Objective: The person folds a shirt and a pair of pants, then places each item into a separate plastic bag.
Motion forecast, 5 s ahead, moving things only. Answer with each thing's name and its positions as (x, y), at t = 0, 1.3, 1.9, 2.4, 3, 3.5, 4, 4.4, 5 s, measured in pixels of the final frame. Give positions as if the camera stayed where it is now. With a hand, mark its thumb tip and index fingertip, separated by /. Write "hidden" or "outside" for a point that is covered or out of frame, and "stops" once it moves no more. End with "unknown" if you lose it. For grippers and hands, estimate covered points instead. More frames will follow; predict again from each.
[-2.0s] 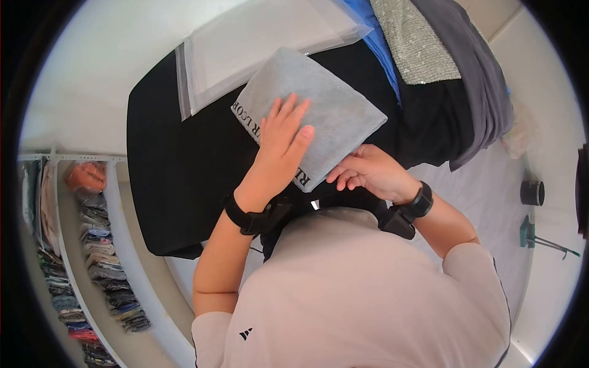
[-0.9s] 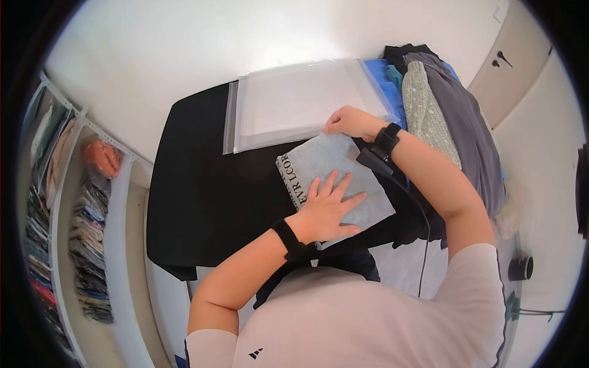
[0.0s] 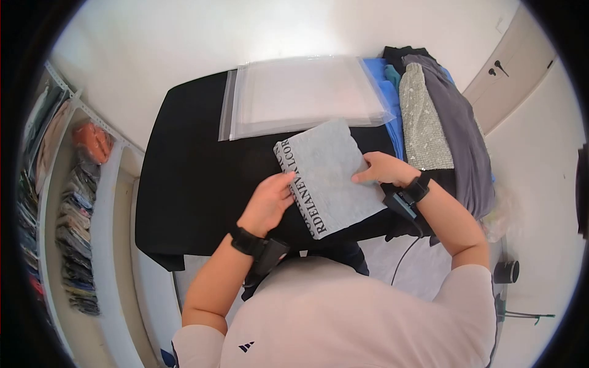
light gray polo shirt with navy collar: (329, 178) (316, 199) (317, 196) (316, 197) (320, 198) (322, 197) (376, 179) (373, 186) (409, 179)
clear plastic bag: hidden hidden hidden hidden hidden hidden (300, 95) (291, 98) (307, 152)
left hand: (290, 175)/(295, 171) (321, 202)/(317, 176) (322, 161)/(308, 169) (311, 168)/(297, 184) (303, 170)/(292, 185) (290, 154)/(285, 166) (247, 129)/(248, 129) (249, 139)/(247, 143) (284, 214)/(274, 180)
right hand: (354, 181)/(358, 171) (342, 163)/(334, 178) (318, 160)/(338, 167) (321, 168)/(328, 170) (328, 178)/(318, 173) (329, 177)/(322, 176) (404, 184)/(396, 179) (401, 188)/(392, 183) (430, 193)/(420, 185)

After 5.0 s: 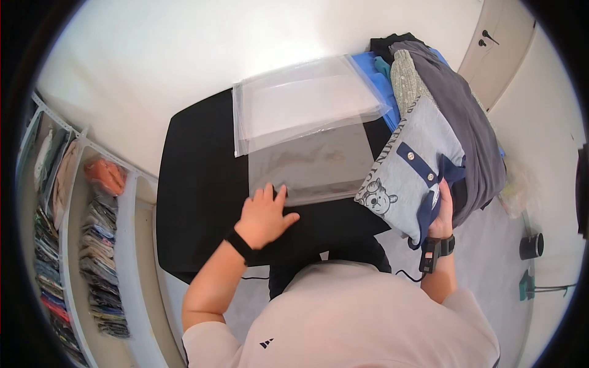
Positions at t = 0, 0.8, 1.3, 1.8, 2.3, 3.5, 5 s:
light gray polo shirt with navy collar: (412, 167) (399, 178) (350, 202) (348, 172) (334, 171) (315, 168) (286, 164)
clear plastic bag: (308, 156) (304, 156) (297, 153) (284, 154) (285, 160) (265, 156) (258, 151)
left hand: (295, 219)/(281, 188) (299, 212)/(304, 186) (299, 198)/(310, 164) (301, 201)/(309, 170) (358, 258)/(361, 223) (306, 176)/(302, 159) (336, 219)/(317, 192)
right hand: (436, 177)/(425, 171) (429, 180)/(418, 181) (381, 191)/(371, 190) (371, 167)/(358, 167) (363, 165)/(347, 167) (336, 156)/(325, 157) (304, 158)/(294, 159)

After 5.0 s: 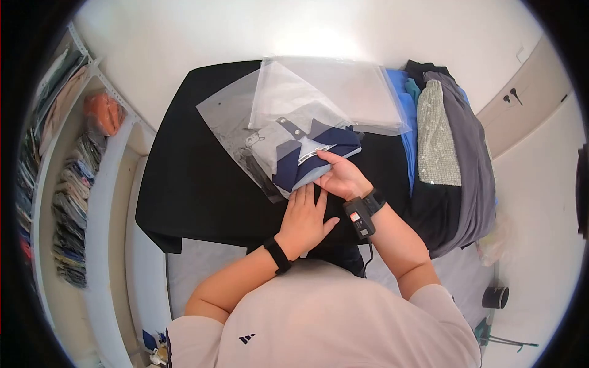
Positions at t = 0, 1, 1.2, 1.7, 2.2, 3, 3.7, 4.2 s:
light gray polo shirt with navy collar: (302, 150) (270, 104) (272, 101) (267, 100) (272, 103) (272, 112) (296, 136) (300, 157)
clear plastic bag: (276, 129) (280, 135) (278, 134) (278, 139) (285, 142) (285, 150) (303, 178) (303, 198)
left hand: (334, 219)/(323, 188) (301, 228)/(297, 205) (302, 229)/(297, 206) (294, 239)/(296, 226) (226, 131)/(230, 155) (234, 130)/(237, 145) (243, 153)/(244, 158) (237, 220)/(246, 199)
right hand: (319, 150)/(308, 148) (275, 108)/(268, 106) (276, 104)/(268, 104) (274, 173)/(261, 171) (329, 118)/(334, 127) (322, 127)/(322, 132) (361, 152)/(358, 149) (375, 209)/(366, 182)

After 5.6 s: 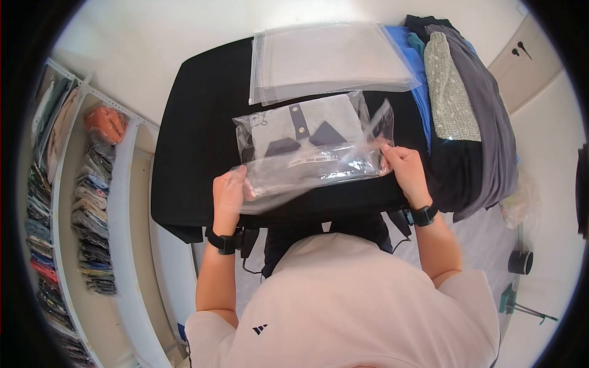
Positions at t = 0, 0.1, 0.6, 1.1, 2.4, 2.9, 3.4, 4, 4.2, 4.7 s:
light gray polo shirt with navy collar: (308, 138) (307, 139) (305, 139) (301, 134) (301, 134) (303, 136) (304, 135) (305, 133) (306, 135) (307, 151)
clear plastic bag: (313, 150) (312, 143) (306, 141) (304, 137) (303, 136) (301, 139) (301, 139) (304, 135) (304, 136) (307, 151)
left hand: (242, 166)/(248, 187) (242, 165)/(248, 186) (241, 165)/(248, 185) (228, 157)/(227, 162) (293, 155)/(293, 128) (311, 151)/(304, 116) (311, 151)/(304, 115) (271, 189)/(275, 151) (264, 195)/(269, 160) (230, 162)/(236, 165)
right hand: (385, 147)/(383, 165) (383, 146)/(380, 166) (388, 131)/(387, 149) (305, 156)/(306, 130) (325, 145)/(315, 122) (331, 151)/(314, 127) (329, 148)/(313, 124) (349, 176)/(335, 147) (351, 178)/(335, 146) (382, 177)/(363, 117)

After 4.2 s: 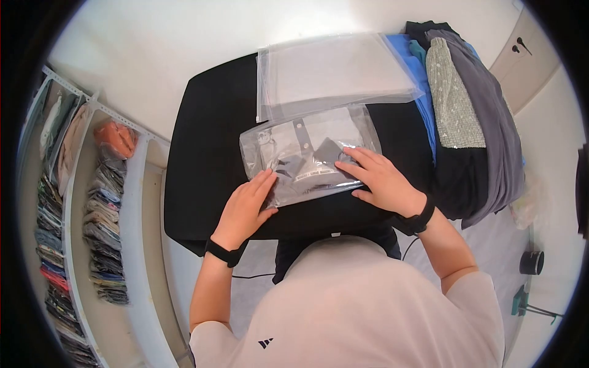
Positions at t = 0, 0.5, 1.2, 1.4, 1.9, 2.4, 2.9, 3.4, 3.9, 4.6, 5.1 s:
light gray polo shirt with navy collar: (312, 154) (315, 170) (284, 129) (300, 161) (300, 165) (301, 166) (302, 165) (303, 166) (302, 166) (208, 158) (210, 96)
clear plastic bag: (311, 155) (315, 170) (280, 128) (299, 163) (299, 165) (302, 167) (303, 166) (304, 167) (303, 167) (208, 159) (209, 98)
left hand: (275, 212)/(278, 179) (240, 183)/(246, 185) (230, 160)/(234, 163) (240, 170)/(245, 178) (244, 165)/(253, 175) (257, 178)/(263, 180) (260, 177)/(264, 177) (258, 180)/(259, 182) (258, 181)/(260, 180) (185, 184)/(185, 187) (199, 109)/(202, 110)
right hand: (358, 193)/(341, 163) (386, 193)/(366, 135) (343, 136)/(343, 137) (355, 147)/(351, 158) (356, 157)/(357, 163) (365, 134)/(367, 142) (348, 113)/(351, 121) (340, 112)/(351, 125) (353, 120)/(354, 125) (405, 171)/(402, 169) (405, 172)/(403, 169)

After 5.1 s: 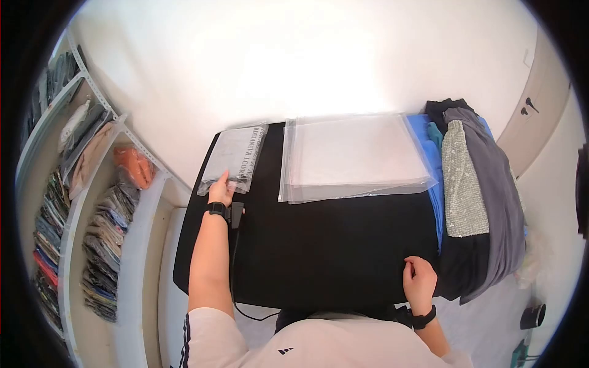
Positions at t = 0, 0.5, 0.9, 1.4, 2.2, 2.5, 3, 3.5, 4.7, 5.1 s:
dark gray pants: (497, 198) (497, 198) (497, 198) (497, 198) (521, 174) (541, 189) (510, 242) (497, 336) outside outside
left hand: (223, 170)/(226, 171) (224, 172)/(229, 189) (258, 217)/(246, 235) (256, 217)/(248, 234) (254, 217)/(248, 234) (255, 217)/(248, 234) (330, 264)/(330, 233) (449, 330)/(454, 329) (505, 365)/(501, 364) outside/(486, 351)
right hand: (411, 264)/(410, 261) (410, 264)/(410, 262) (407, 270)/(406, 263) (449, 176)/(463, 172) (539, 154)/(538, 152) (574, 132)/(569, 123) unknown

